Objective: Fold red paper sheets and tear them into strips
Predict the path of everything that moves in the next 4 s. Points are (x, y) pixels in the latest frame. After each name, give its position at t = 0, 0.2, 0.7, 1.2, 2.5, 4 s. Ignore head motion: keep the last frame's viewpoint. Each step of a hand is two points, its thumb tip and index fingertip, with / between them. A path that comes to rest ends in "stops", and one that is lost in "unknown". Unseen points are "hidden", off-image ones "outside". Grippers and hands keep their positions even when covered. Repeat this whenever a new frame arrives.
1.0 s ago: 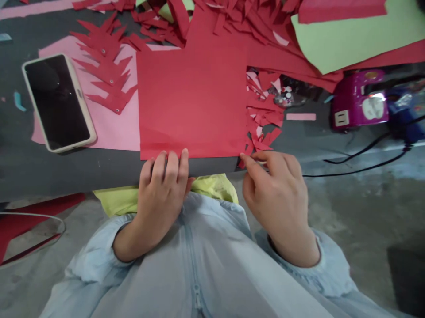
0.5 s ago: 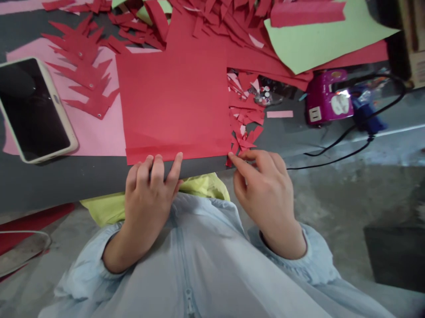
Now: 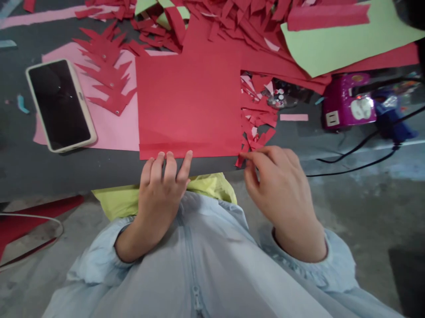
red paper sheet with folded edge: (189, 106) (188, 106) (190, 109) (190, 109) (190, 108) (188, 115)
left hand: (184, 178)/(190, 155) (185, 182)/(185, 157) (177, 186)/(180, 163) (174, 181)/(175, 154) (173, 183)/(173, 157) (167, 188)/(163, 172)
right hand: (247, 165)/(241, 157) (218, 154)/(213, 140) (187, 150)/(186, 151) (188, 162)/(181, 160) (192, 165)/(184, 165) (169, 166)/(166, 166)

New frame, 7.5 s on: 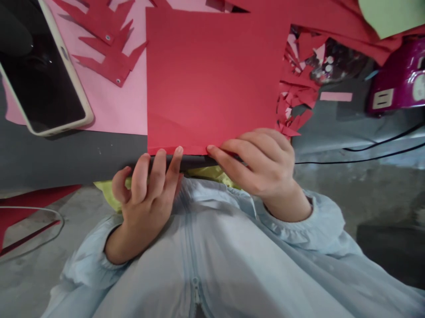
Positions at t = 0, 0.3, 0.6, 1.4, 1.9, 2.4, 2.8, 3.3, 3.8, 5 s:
red paper sheet with folded edge: (215, 82) (215, 83) (215, 83) (210, 86) (212, 86) (212, 85) (209, 87) (203, 86) stops
left hand: (179, 179)/(189, 154) (176, 179)/(183, 151) (175, 177)/(184, 148) (172, 173)/(194, 152) (193, 175)/(204, 157) (175, 180)/(190, 155) (172, 179)/(187, 155) (159, 182)/(171, 158) (158, 183)/(167, 157) (169, 179)/(175, 154)
right hand: (213, 154)/(213, 154) (220, 154)/(218, 157) (218, 155)/(219, 160) (215, 157)/(222, 164) (217, 159)/(216, 163) (216, 158)/(218, 166) (191, 155)/(191, 162) (186, 156)/(189, 161) (181, 158)/(193, 169) (182, 159)/(194, 167)

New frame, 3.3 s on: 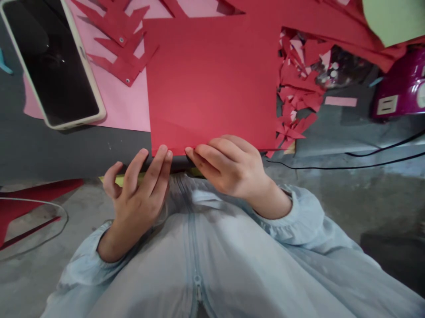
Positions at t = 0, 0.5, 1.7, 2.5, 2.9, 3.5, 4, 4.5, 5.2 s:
left hand: (165, 178)/(179, 154) (163, 179)/(174, 154) (174, 175)/(183, 150) (180, 176)/(187, 154) (182, 170)/(193, 149) (192, 171)/(202, 149) (190, 170)/(200, 148) (202, 167)/(222, 146) (214, 161)/(223, 145)
right hand: (193, 153)/(195, 158) (188, 155)/(199, 166) (189, 156)/(200, 165) (192, 155)/(195, 159) (233, 152)/(225, 155) (239, 152)/(235, 157) (235, 153)/(237, 160) (249, 152)/(248, 155) (259, 150)/(258, 155)

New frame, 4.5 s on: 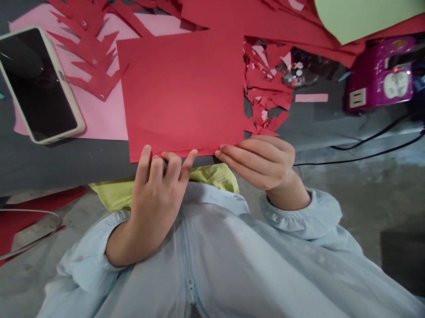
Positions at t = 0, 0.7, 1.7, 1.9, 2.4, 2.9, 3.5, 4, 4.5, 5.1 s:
left hand: (178, 172)/(196, 151) (190, 166)/(196, 150) (192, 166)/(224, 145) (192, 165)/(227, 145) (194, 165)/(229, 146) (196, 165)/(236, 145) (195, 166)/(211, 143) (174, 185)/(186, 164) (156, 184)/(162, 160) (159, 182)/(164, 155)
right hand: (223, 155)/(221, 158) (233, 152)/(232, 157) (241, 152)/(238, 155) (251, 152)/(244, 155) (255, 153)/(244, 151) (249, 159)/(237, 151) (242, 164)/(232, 151) (196, 167)/(186, 153) (193, 167)/(185, 153) (187, 167)/(170, 148)

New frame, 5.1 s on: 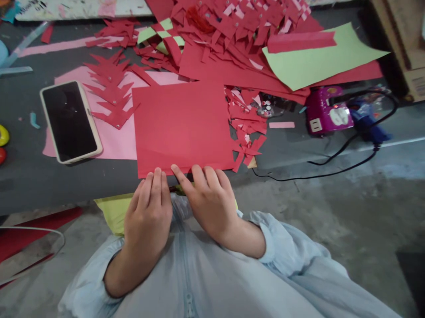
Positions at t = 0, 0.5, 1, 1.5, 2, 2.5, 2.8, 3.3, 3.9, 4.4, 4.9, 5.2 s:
left hand: (164, 195)/(169, 171) (165, 197)/(173, 168) (165, 197)/(172, 168) (183, 197)/(196, 170) (213, 191)/(221, 172) (169, 195)/(178, 169) (152, 198)/(154, 173) (150, 196)/(149, 174) (150, 196)/(152, 173) (150, 196)/(149, 174) (146, 197)/(144, 176) (144, 195)/(142, 176)
right hand: (189, 181)/(174, 166) (232, 179)/(218, 163) (251, 181)/(231, 163) (252, 182)/(231, 163) (231, 179)/(219, 163) (236, 182)/(222, 164) (246, 180)/(229, 163) (249, 183)/(232, 162) (228, 179)/(211, 164) (165, 186)/(151, 171) (215, 183)/(199, 166) (238, 181)/(223, 164)

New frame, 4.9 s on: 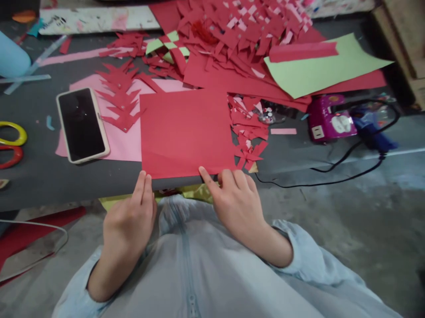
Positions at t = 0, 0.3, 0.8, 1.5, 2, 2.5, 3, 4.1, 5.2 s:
red paper sheet with folded edge: (187, 134) (185, 135) (185, 134) (187, 135) (185, 139) (186, 138) (180, 129) (181, 21) (170, 117)
left hand: (149, 197)/(148, 176) (147, 195)/(146, 176) (147, 194)/(145, 176) (150, 213)/(159, 195) (146, 193)/(146, 176) (153, 179)/(152, 173) (127, 159)/(129, 152) unknown
right hand: (217, 186)/(201, 169) (240, 185)/(225, 168) (245, 185)/(228, 168) (245, 184)/(232, 168) (216, 178)/(216, 162) (194, 173)/(193, 171) (206, 135)/(194, 133) unknown

